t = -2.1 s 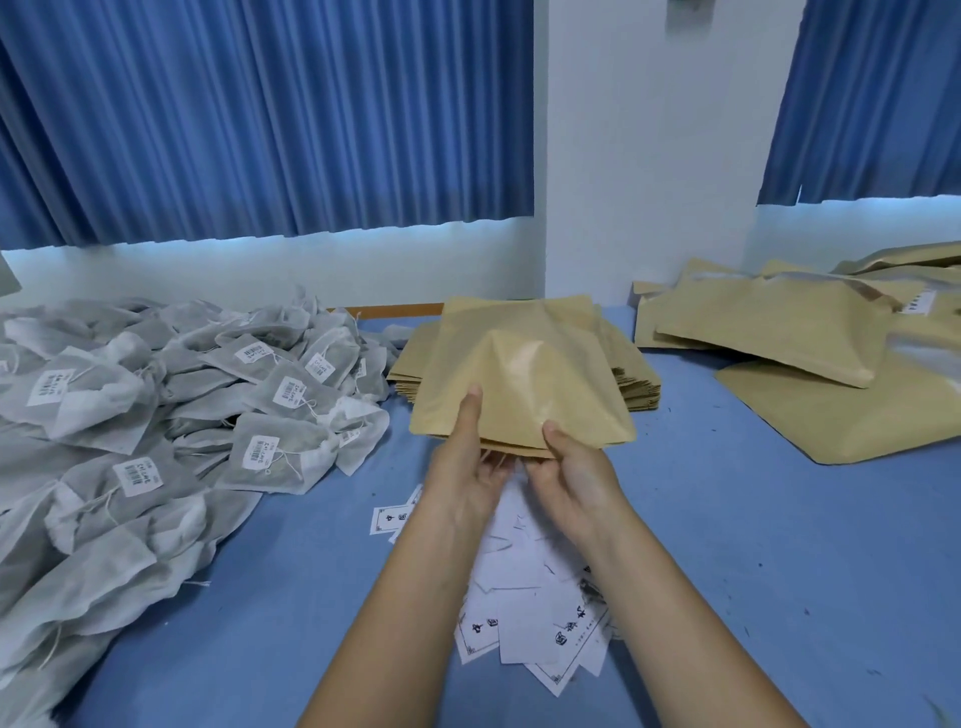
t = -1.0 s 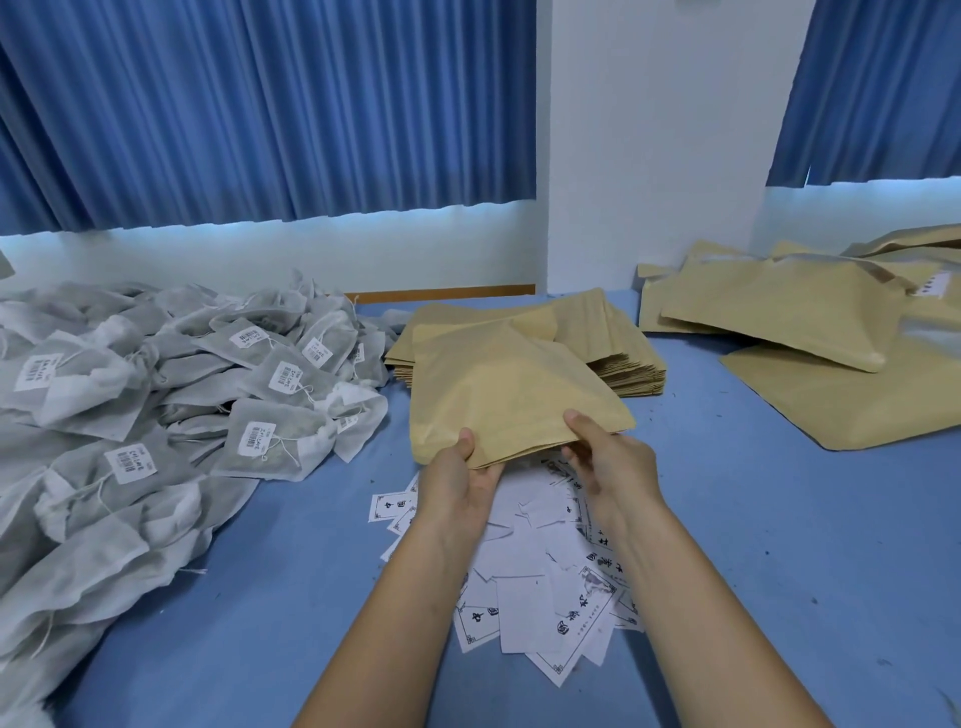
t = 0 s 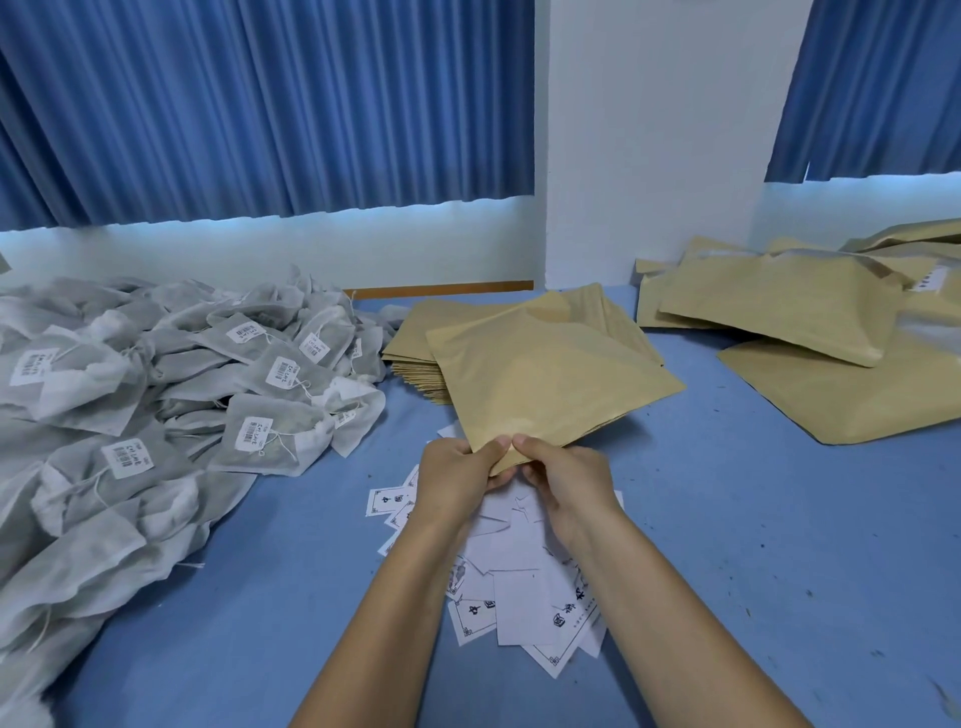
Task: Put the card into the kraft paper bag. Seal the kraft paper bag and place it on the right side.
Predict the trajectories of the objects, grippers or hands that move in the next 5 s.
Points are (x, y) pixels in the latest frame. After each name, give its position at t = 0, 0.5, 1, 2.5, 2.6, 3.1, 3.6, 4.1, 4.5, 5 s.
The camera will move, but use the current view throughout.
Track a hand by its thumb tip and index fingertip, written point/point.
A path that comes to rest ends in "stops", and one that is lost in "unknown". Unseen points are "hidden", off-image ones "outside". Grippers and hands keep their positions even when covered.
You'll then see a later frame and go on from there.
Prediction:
kraft paper bag: (544, 375) (545, 376) (536, 375) (502, 385) (500, 385) (505, 383) (508, 385) (496, 391) (516, 385) (529, 378)
left hand: (503, 441)/(508, 457) (494, 434)/(501, 440) (485, 430)/(492, 441) (474, 422)/(457, 414) (472, 421)/(458, 415) (478, 423)/(458, 418) (481, 423)/(459, 412) (508, 434)/(495, 425) (480, 419)/(470, 401) (457, 411)/(468, 433)
right hand: (512, 442)/(520, 443) (522, 428)/(533, 430) (565, 408)/(572, 411) (579, 407)/(586, 415) (578, 407)/(587, 416) (562, 415)/(575, 420) (547, 418)/(557, 413) (514, 433)/(521, 424) (525, 418)/(536, 401) (534, 414)/(538, 422)

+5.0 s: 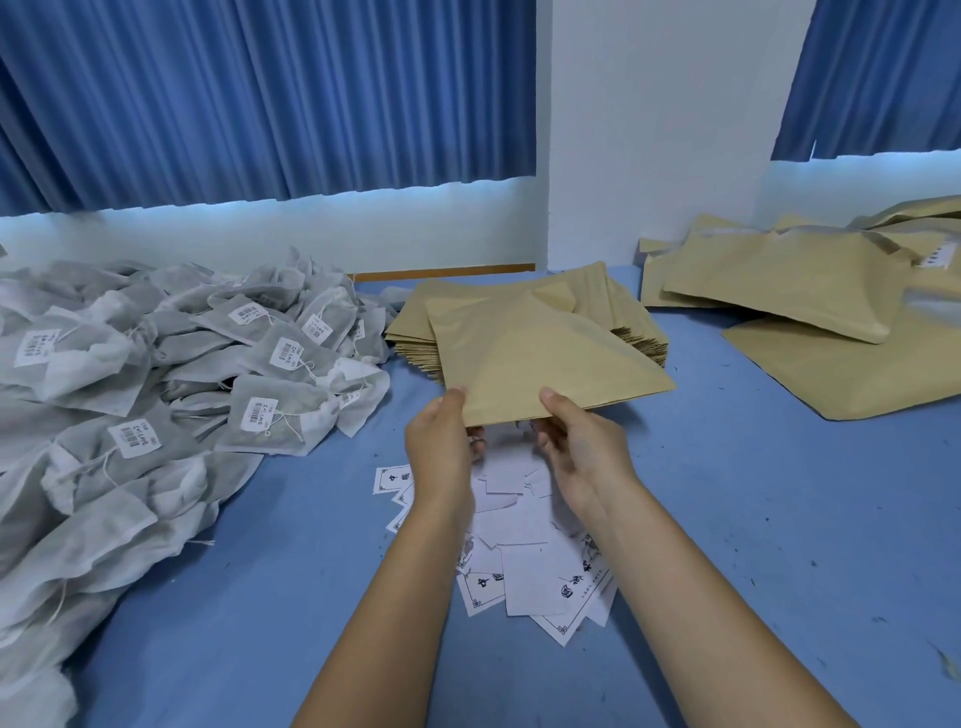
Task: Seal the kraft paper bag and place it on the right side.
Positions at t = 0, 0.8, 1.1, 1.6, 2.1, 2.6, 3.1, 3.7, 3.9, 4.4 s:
left hand: (463, 390)/(474, 411) (536, 394)/(474, 336) (516, 414)/(531, 403) (517, 398)/(519, 421) (517, 423)/(520, 436) (513, 425)/(514, 447) (509, 424)/(505, 451) (509, 424)/(503, 447) (508, 429)/(501, 450) (494, 435)/(485, 451)
right hand: (540, 392)/(544, 399) (532, 422)/(542, 414) (528, 417)/(532, 408) (544, 405)/(544, 404) (513, 421)/(527, 422) (529, 420)/(533, 423) (557, 407)/(565, 407) (568, 402)/(580, 394) (578, 399)/(585, 395) (586, 397)/(595, 395)

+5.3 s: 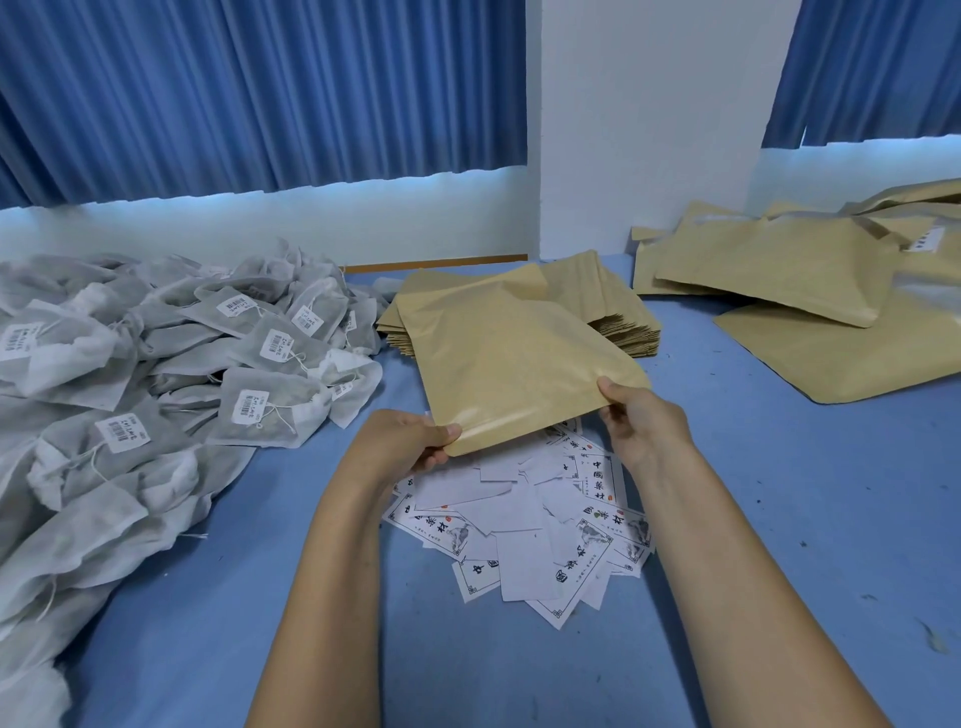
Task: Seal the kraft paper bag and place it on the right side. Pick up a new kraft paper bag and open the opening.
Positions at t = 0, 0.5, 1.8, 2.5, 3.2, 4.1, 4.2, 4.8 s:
kraft paper bag: (508, 357) (493, 349) (916, 263) stops
kraft paper bag: hidden hidden (509, 292) (560, 319) (506, 340) (480, 319) (473, 315) (453, 289)
left hand: (460, 431)/(448, 443) (439, 398)/(443, 414) (585, 347)/(578, 304) (475, 393)/(520, 384) (495, 425)/(498, 411) (494, 407)/(486, 390) (488, 404)/(482, 398) (455, 394)/(447, 386)
right hand: (594, 384)/(610, 384) (588, 388)/(591, 393) (802, 405)/(776, 390) (569, 345)/(552, 332) (497, 393)/(479, 387) (498, 418)/(473, 384) (496, 415)/(468, 389) (487, 435)/(464, 395)

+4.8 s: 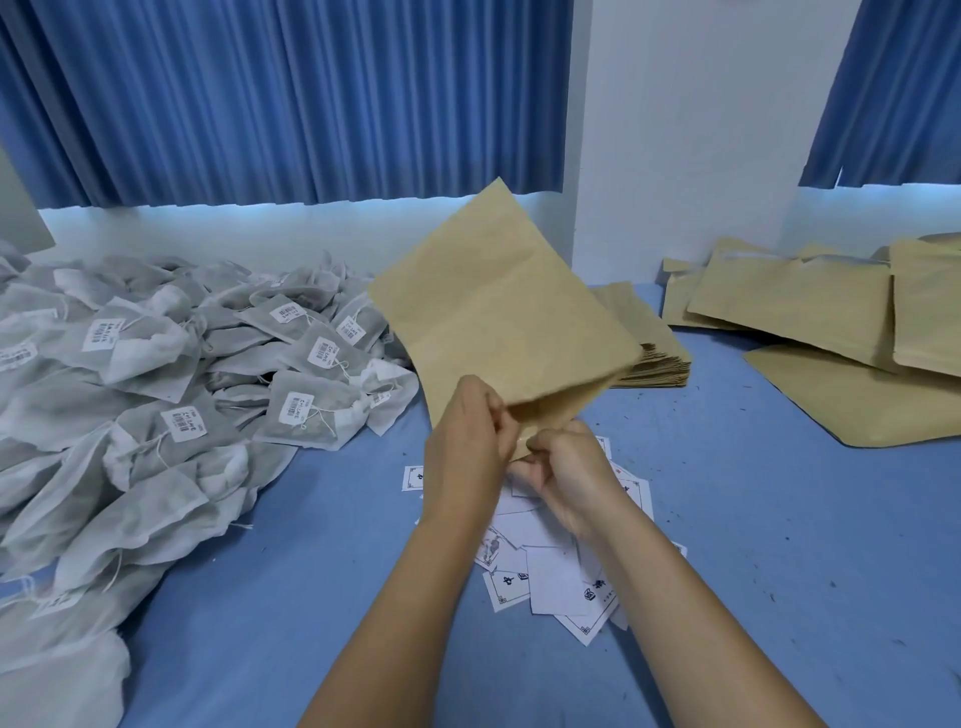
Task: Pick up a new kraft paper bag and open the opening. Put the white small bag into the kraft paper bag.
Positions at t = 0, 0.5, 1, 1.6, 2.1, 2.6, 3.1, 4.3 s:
kraft paper bag: (499, 312) (487, 339) (544, 332) (552, 347) (553, 347) (563, 347) (553, 336) (535, 350)
handful of small white bags: (330, 405) (330, 405) (349, 398) (376, 429) (338, 424) (429, 414) (559, 414) (524, 365)
handful of small white bags: hidden hidden hidden hidden hidden (316, 410) (316, 410) (334, 399)
left hand: (493, 410)/(487, 402) (451, 400)/(496, 343) (379, 407)/(348, 373) (364, 449)/(344, 416) (362, 418)/(337, 379) (445, 420)/(435, 383) (583, 362)/(572, 379) (386, 414)/(351, 406)
right hand: (521, 452)/(502, 412) (571, 434)/(549, 407) (567, 384)/(561, 369) (567, 396)/(559, 383) (568, 411)/(557, 390) (572, 394)/(562, 384) (552, 404)/(549, 390) (540, 411)/(530, 396)

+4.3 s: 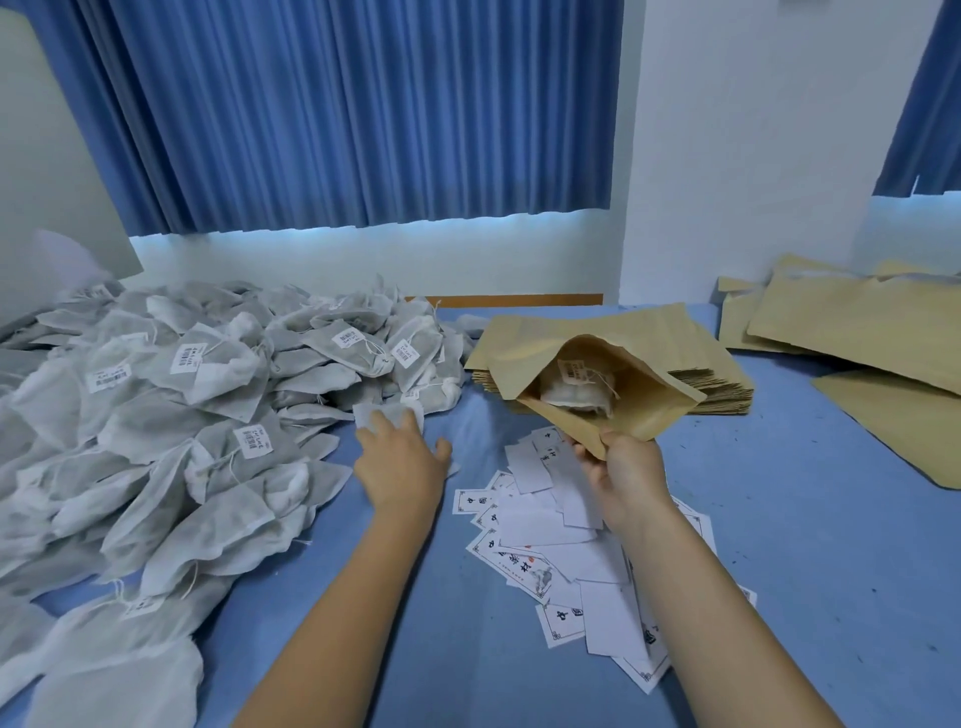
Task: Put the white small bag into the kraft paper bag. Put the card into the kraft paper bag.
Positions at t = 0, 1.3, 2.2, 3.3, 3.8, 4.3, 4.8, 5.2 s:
kraft paper bag: (589, 375) (549, 362) (589, 371) (582, 368) (561, 389) (573, 340) (519, 398) (521, 401)
handful of small white bags: (390, 420) hidden (612, 354) hidden hidden hidden hidden hidden
white paper card: (529, 519) hidden (552, 510) hidden hidden hidden hidden hidden
left hand: (438, 435)/(405, 426) (576, 368)/(573, 367) (543, 517)/(533, 503) (595, 360)/(617, 348) (603, 449)/(617, 442) (539, 398)/(552, 394) (514, 438)/(501, 429) (519, 441)/(507, 429)
right hand: (595, 438)/(583, 421) (564, 440)/(564, 413) (607, 421)/(605, 409) (587, 428)/(595, 422) (608, 397)/(579, 409) (600, 401)/(583, 386) (609, 439)/(614, 444) (611, 432)/(613, 443)

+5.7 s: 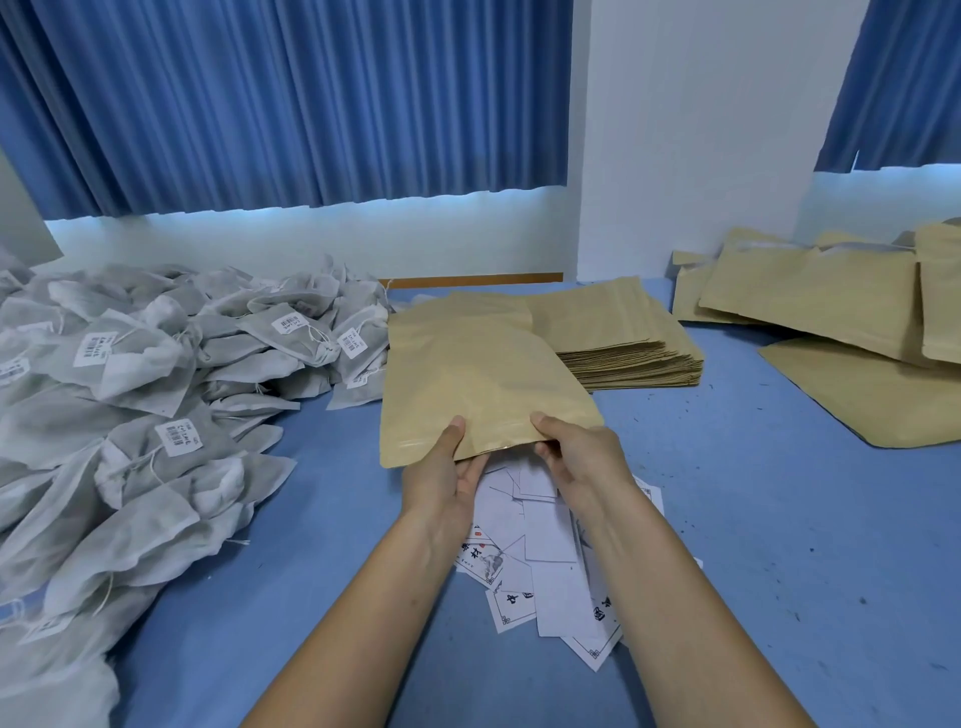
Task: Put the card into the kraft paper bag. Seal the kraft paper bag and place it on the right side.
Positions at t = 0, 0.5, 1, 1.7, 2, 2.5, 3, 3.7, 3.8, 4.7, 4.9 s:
kraft paper bag: (478, 383) (485, 382) (487, 382) (526, 377) (526, 376) (529, 375) (522, 374) (516, 371) (512, 371) (507, 361) (507, 358)
left hand: (472, 422)/(462, 414) (478, 421)/(471, 412) (480, 419)/(473, 411) (493, 427)/(492, 431) (491, 428)/(490, 433) (481, 421)/(485, 427) (472, 415)/(475, 417) (462, 412)/(464, 416) (462, 408)/(444, 411) (466, 425)/(485, 432) (465, 424)/(488, 426)
right hand: (528, 419)/(540, 413) (519, 422)/(528, 409) (518, 420)/(526, 408) (507, 427)/(516, 414) (490, 422)/(495, 421) (514, 422)/(525, 411) (528, 412)/(536, 403) (553, 401)/(559, 397) (566, 400)/(568, 391) (556, 410)/(557, 391) (552, 407)/(551, 391)

